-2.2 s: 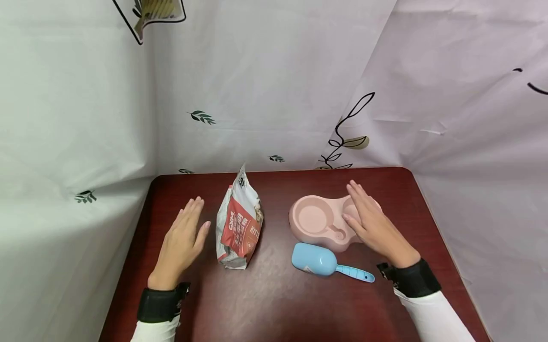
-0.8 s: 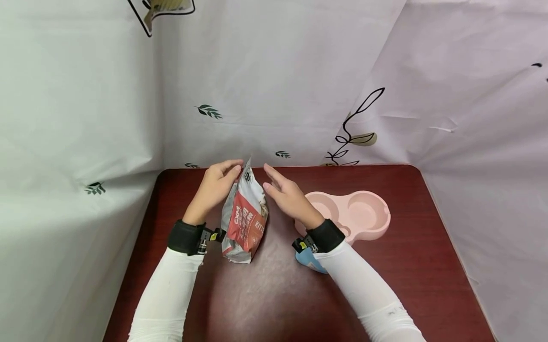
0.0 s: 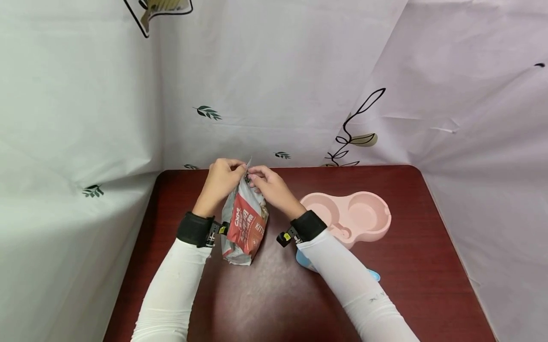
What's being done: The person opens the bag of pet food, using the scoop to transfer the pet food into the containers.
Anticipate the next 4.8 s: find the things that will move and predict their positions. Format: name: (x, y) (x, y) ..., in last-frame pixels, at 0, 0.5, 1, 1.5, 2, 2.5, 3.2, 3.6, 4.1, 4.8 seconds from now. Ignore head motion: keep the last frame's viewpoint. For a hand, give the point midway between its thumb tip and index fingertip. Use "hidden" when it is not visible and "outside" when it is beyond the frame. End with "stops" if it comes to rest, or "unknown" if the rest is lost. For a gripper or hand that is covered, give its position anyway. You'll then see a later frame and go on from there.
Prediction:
left hand: (247, 164) (246, 167) (245, 168) (243, 170) (242, 171) (241, 169) (244, 174) (243, 172) (239, 171) (241, 175)
right hand: (249, 173) (245, 171) (246, 171) (248, 172) (250, 173) (246, 172) (246, 175) (248, 177) (249, 180) (245, 189)

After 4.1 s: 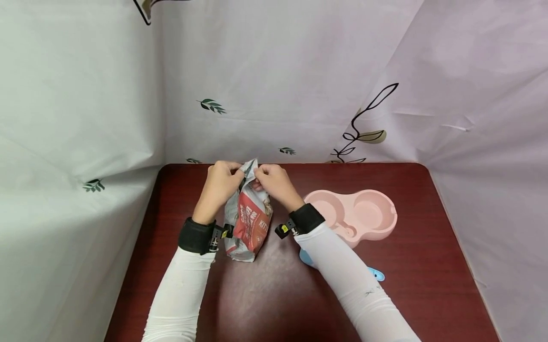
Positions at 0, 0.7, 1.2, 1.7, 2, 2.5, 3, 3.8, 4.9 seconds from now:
red and white pet food bag: (248, 214) (248, 214) (248, 214) (249, 212) (248, 212) (251, 212) (253, 210) (255, 208) (241, 199)
left hand: (243, 168) (245, 172) (240, 181) (235, 179) (232, 176) (227, 176) (233, 176) (237, 176) (235, 172)
right hand: (254, 177) (250, 187) (252, 187) (268, 188) (276, 189) (293, 184) (282, 182) (281, 195) (267, 201)

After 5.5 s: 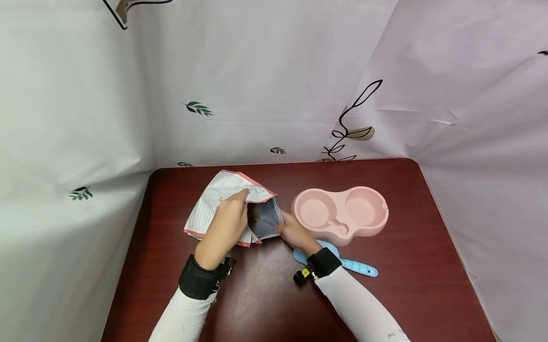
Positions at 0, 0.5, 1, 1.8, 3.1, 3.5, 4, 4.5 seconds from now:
light blue plastic scoop: (325, 256) (325, 256) (325, 256) (320, 251) (302, 217) (287, 224) (280, 226) (266, 224)
left hand: (248, 195) (240, 195) (234, 190) (240, 193) (241, 192) (242, 193) (244, 194) (246, 196)
right hand: (272, 221) (299, 218) (354, 258) (344, 263) (330, 241) (322, 243) (312, 235) (297, 226)

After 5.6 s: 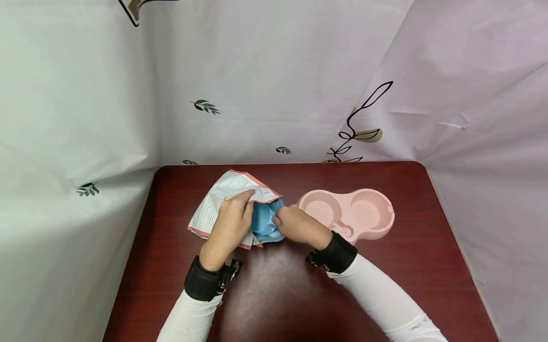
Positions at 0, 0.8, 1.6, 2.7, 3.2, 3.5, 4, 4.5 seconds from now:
light blue plastic scoop: (265, 219) (262, 220) (268, 218) (302, 221) (333, 223) (338, 219) (339, 212) (344, 210)
right hand: (278, 225) (271, 227) (287, 228) (328, 239) (361, 238) (363, 230) (362, 224) (368, 223)

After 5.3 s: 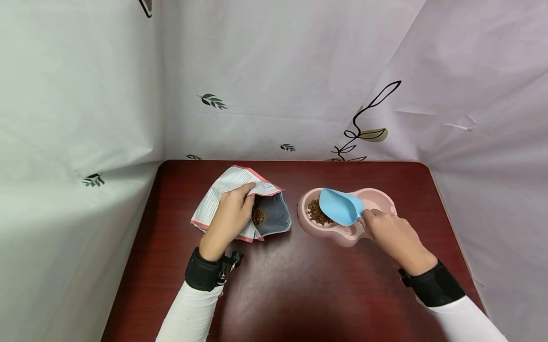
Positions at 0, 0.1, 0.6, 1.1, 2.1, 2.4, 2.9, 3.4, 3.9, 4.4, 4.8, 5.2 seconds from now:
light blue plastic scoop: (344, 208) (339, 210) (313, 223) (298, 220) (274, 214) (273, 214) (270, 216) (267, 217) (267, 217) (272, 216) (276, 218) (281, 218)
right hand: (370, 225) (365, 227) (343, 236) (327, 228) (296, 219) (293, 219) (283, 223) (275, 223) (276, 226) (290, 228) (294, 232) (302, 232)

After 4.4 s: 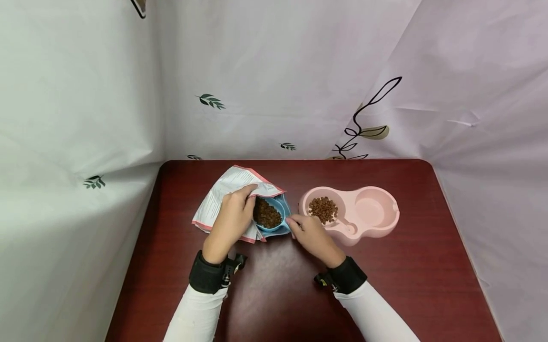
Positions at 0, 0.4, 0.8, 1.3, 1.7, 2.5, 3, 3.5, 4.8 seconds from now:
light blue plastic scoop: (271, 216) (275, 218) (280, 218) (327, 215) (372, 212) (391, 211) (394, 208) (392, 202) (422, 224)
right hand: (290, 228) (294, 232) (302, 232) (356, 233) (400, 232) (421, 225) (421, 225) (425, 223) (411, 238)

